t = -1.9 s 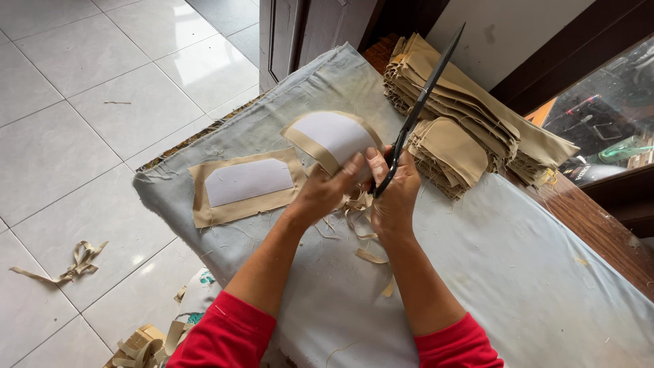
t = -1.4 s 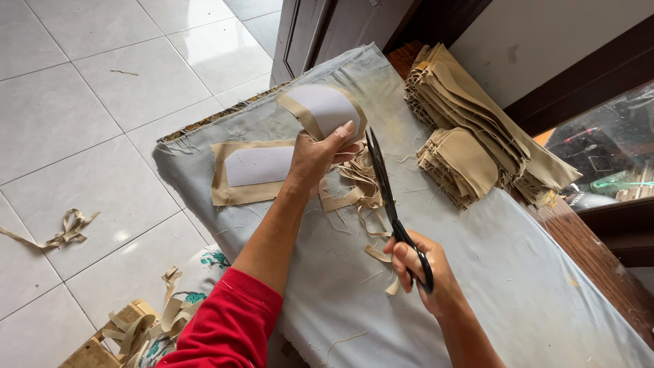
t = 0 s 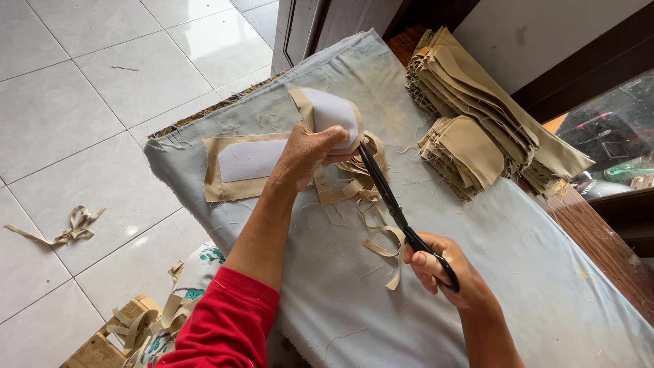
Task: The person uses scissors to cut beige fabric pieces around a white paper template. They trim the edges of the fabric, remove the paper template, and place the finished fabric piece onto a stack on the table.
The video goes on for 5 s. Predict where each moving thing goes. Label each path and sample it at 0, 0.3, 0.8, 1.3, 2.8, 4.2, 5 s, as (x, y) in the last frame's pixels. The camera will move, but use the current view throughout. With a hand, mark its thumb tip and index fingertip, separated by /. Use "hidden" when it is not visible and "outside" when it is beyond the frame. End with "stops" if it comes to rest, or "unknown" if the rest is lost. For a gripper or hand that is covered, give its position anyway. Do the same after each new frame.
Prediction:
black tailor's scissors: (400, 219) (408, 224) (407, 226) (445, 249) (476, 237) stops
beige fabric piece with white template: (330, 121) (334, 121) (335, 122) (367, 129) (362, 140) (357, 155) (364, 161)
left hand: (348, 133)/(351, 141) (346, 138)/(348, 126) (347, 140)/(351, 123) (370, 150)/(369, 133) (354, 133)/(353, 134) (372, 131)/(363, 133) (363, 148)/(359, 145)
right hand: (411, 257)/(407, 263) (423, 258)/(416, 269) (415, 261)/(420, 273) (472, 293)/(472, 275) (374, 146)/(379, 150) (377, 136)/(377, 129) (388, 135)/(385, 135)

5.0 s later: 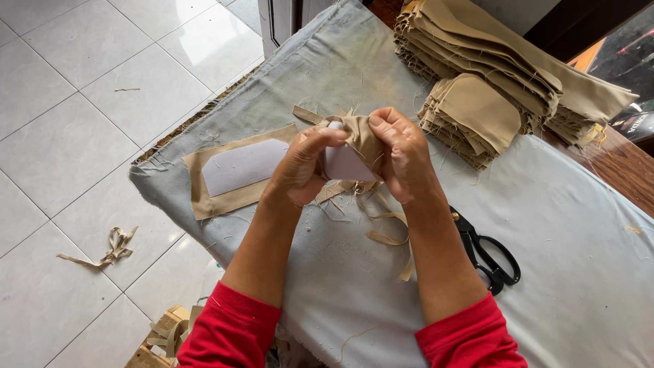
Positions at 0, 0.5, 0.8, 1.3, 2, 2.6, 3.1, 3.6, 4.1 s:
beige fabric piece with white template: (350, 149) (346, 139) (341, 138) (316, 130) (315, 118) (326, 110) (313, 109) (318, 112) (316, 136)
left hand: (346, 136)/(343, 133) (343, 133)/(331, 131) (318, 130)/(321, 125) (310, 126)/(306, 111) (330, 124)/(327, 114) (341, 125)/(340, 112) (332, 127)/(325, 110) (343, 133)/(327, 113) (296, 112)/(291, 112)
right hand: (372, 116)/(369, 117) (352, 147)/(352, 133) (359, 158)/(359, 150) (340, 166)/(348, 156) (355, 143)/(351, 134) (352, 137)/(359, 131) (343, 128)/(355, 132) (348, 129)/(351, 128) (369, 114)/(350, 110)

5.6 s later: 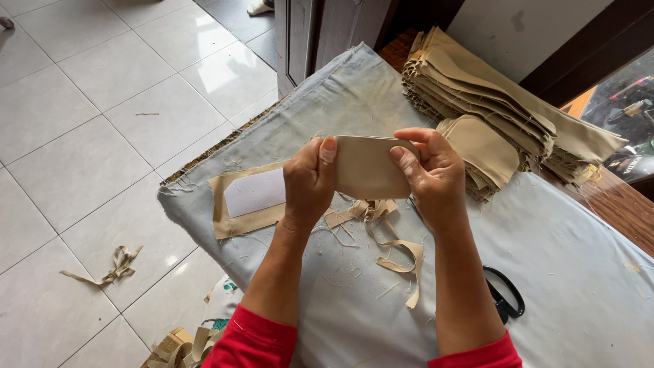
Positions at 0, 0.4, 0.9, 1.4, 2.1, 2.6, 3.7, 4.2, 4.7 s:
beige fabric piece with white template: (372, 167) (373, 170) (375, 159) (347, 167) (362, 163) hidden hidden hidden hidden
beige fabric piece with white template: (254, 195) (254, 195) (254, 195) (254, 195) (254, 195) (267, 190) (290, 203) stops
left hand: (327, 142)/(331, 164) (349, 147)/(347, 153) (358, 161)/(352, 145) (313, 152)/(314, 146) (299, 191)/(283, 164) (279, 192)/(256, 172) (258, 176)/(254, 163) (249, 177)/(234, 156) outside
right hand: (396, 150)/(398, 140) (390, 147)/(385, 152) (404, 151)/(404, 149) (384, 175)/(376, 173) (398, 164)/(392, 149) (498, 138)/(527, 116) (344, 183)/(340, 176) (333, 183)/(332, 179) (333, 185)/(357, 195)

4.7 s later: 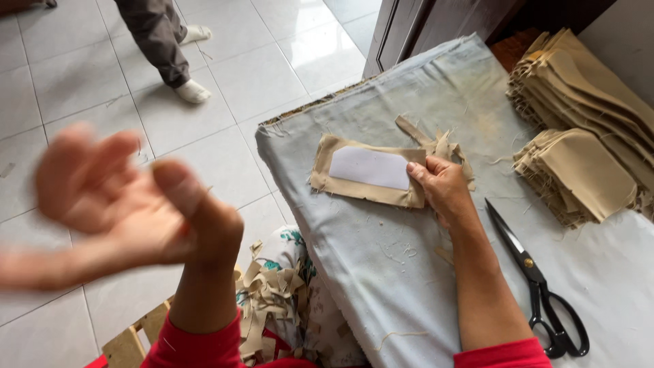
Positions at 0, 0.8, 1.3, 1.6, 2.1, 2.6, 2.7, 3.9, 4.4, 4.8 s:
black tailor's scissors: (532, 271) (532, 271) (532, 271) (532, 271) (532, 271) (532, 271) (532, 271) (475, 232) (444, 231) (444, 228)
beige fabric piece with white template: (370, 171) (380, 168) (414, 153) (411, 150) (430, 139) (390, 139) (385, 135) (380, 127) (378, 123) (387, 130)
left hand: (183, 126)/(77, 153) (339, 344)/(342, 331) (433, 217)/(430, 197) (396, 176)/(404, 171) (408, 137)/(419, 134) (395, 136)/(393, 131) (399, 137)/(394, 132) (402, 131)/(410, 130) (400, 128)/(400, 130) (414, 137)/(414, 139)
right hand: (408, 167)/(431, 181) (417, 162)/(410, 164) (449, 146)/(444, 139) (450, 145)/(449, 134) (459, 143)/(454, 143) (475, 171)/(473, 156) (495, 224)/(490, 210) (482, 284)/(466, 270) (440, 279)/(432, 274) (437, 270)/(435, 270)

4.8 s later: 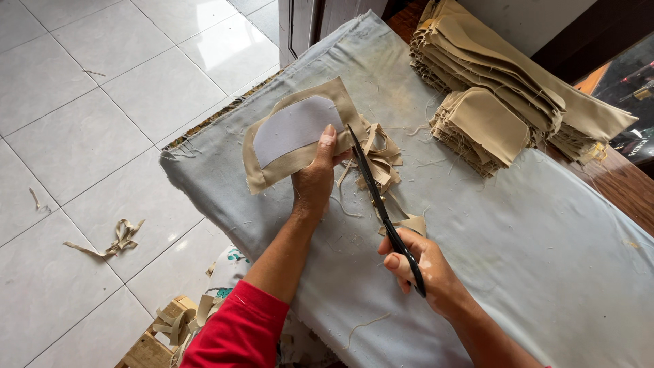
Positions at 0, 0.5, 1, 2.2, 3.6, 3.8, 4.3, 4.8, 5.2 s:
beige fabric piece with white template: (298, 132) (301, 135) (304, 136) (316, 139) (314, 135) (314, 136) (304, 130) (309, 133) (309, 133)
left hand: (332, 130)/(333, 130) (337, 133)/(334, 130) (338, 134)/(338, 132) (354, 142)/(352, 134) (338, 139)/(338, 125) (338, 138)/(338, 126) (321, 144)/(322, 141) (326, 146)/(326, 143) (324, 148)/(326, 149)
right hand: (384, 257)/(383, 256) (387, 247)/(383, 251) (385, 244)/(383, 249) (382, 237)/(391, 250) (375, 239)/(386, 255) (375, 239)/(383, 255) (388, 244)/(396, 257) (388, 241)/(397, 255) (388, 243)/(404, 257)

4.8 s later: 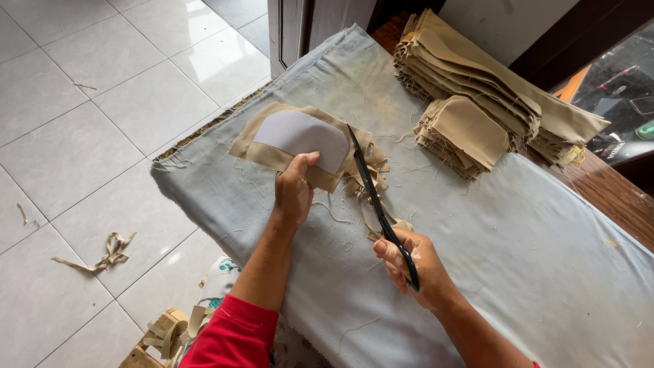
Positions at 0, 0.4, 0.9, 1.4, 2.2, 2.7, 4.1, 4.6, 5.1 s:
black tailor's scissors: (378, 209) (377, 208) (378, 209) (398, 177) (376, 193) (379, 194) (377, 193) (382, 212) (385, 213)
beige fabric piece with white template: (297, 141) (298, 142) (300, 142) (354, 173) (277, 128) (291, 131) (290, 131) (326, 147) (326, 148)
left hand: (315, 154)/(314, 151) (313, 156)/(314, 156) (313, 157)/(316, 162) (366, 182)/(367, 166) (305, 132)/(301, 124) (317, 139)/(312, 132) (312, 138)/(305, 128) (332, 150)/(303, 101) (333, 156)/(303, 108)
right hand: (375, 244)/(385, 258) (375, 246)/(392, 260) (380, 248)/(382, 260) (380, 207)/(391, 224) (385, 233)/(381, 234) (386, 233)/(383, 235) (384, 231)/(393, 242) (382, 252)/(389, 261) (382, 249)/(394, 265)

